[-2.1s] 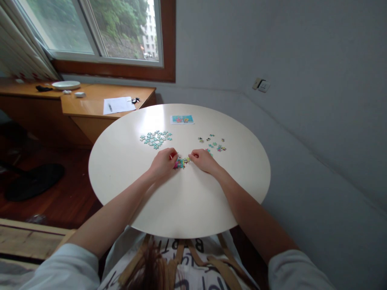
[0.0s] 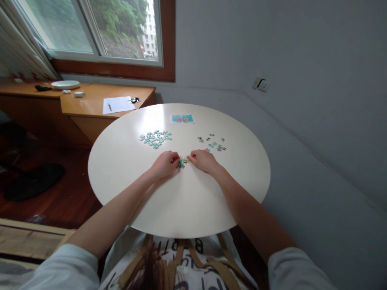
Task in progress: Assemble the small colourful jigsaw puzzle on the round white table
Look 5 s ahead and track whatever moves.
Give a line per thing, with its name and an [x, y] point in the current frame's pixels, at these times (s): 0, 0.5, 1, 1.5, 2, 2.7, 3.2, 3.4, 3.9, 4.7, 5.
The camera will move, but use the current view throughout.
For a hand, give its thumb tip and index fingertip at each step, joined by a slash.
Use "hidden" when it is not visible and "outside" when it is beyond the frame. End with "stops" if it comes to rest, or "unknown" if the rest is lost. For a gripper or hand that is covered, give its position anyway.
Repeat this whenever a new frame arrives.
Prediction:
left hand: [177, 160]/[178, 164] [177, 160]/[178, 164] [178, 160]/[179, 164] [177, 160]/[178, 164] [178, 160]/[179, 164] [177, 158]/[178, 162] [169, 149]/[172, 152] [169, 149]/[171, 152] [170, 151]/[172, 154] [174, 156]/[175, 160] [174, 156]/[175, 160]
right hand: [188, 157]/[192, 162] [186, 157]/[192, 162] [186, 157]/[192, 162] [188, 155]/[194, 162] [194, 156]/[196, 161] [194, 158]/[195, 162] [195, 153]/[196, 157] [195, 152]/[197, 156] [194, 153]/[196, 157] [193, 154]/[196, 159] [210, 142]/[210, 147]

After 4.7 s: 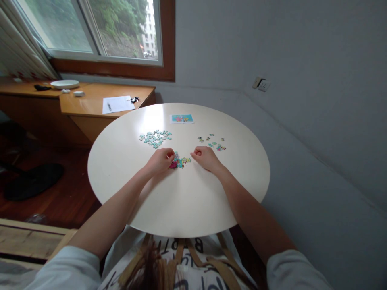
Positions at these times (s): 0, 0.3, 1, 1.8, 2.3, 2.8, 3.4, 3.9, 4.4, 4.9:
turquoise jigsaw piece: [207, 150] [207, 150] [207, 150] [207, 150] [207, 150] [207, 150] [207, 149] [205, 148] [192, 150] [186, 152]
right hand: [193, 154]/[195, 158] [210, 142]/[210, 146] [210, 151]/[210, 150] [206, 150]/[208, 151] [206, 150]/[208, 151] [206, 151]/[208, 151] [205, 151]/[206, 150] [205, 151]/[204, 148] [190, 150]/[193, 150] [184, 152]/[186, 149]

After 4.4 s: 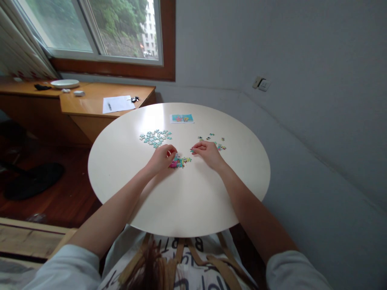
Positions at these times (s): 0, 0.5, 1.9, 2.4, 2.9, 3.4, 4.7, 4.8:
turquoise jigsaw piece: [192, 150] [186, 151] [182, 152] stops
right hand: [190, 149]/[193, 149] [184, 152]/[187, 149] [182, 155]/[186, 153] stops

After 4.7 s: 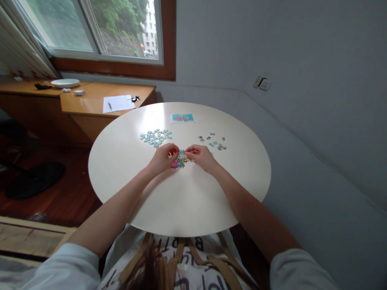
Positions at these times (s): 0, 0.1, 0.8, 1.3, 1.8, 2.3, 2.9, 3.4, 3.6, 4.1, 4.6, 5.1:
turquoise jigsaw piece: [181, 151] [181, 151] [168, 150] [170, 154] stops
left hand: [179, 153]/[178, 155] [178, 153]/[178, 154] [165, 151]/[165, 153] [165, 155]/[166, 157] stops

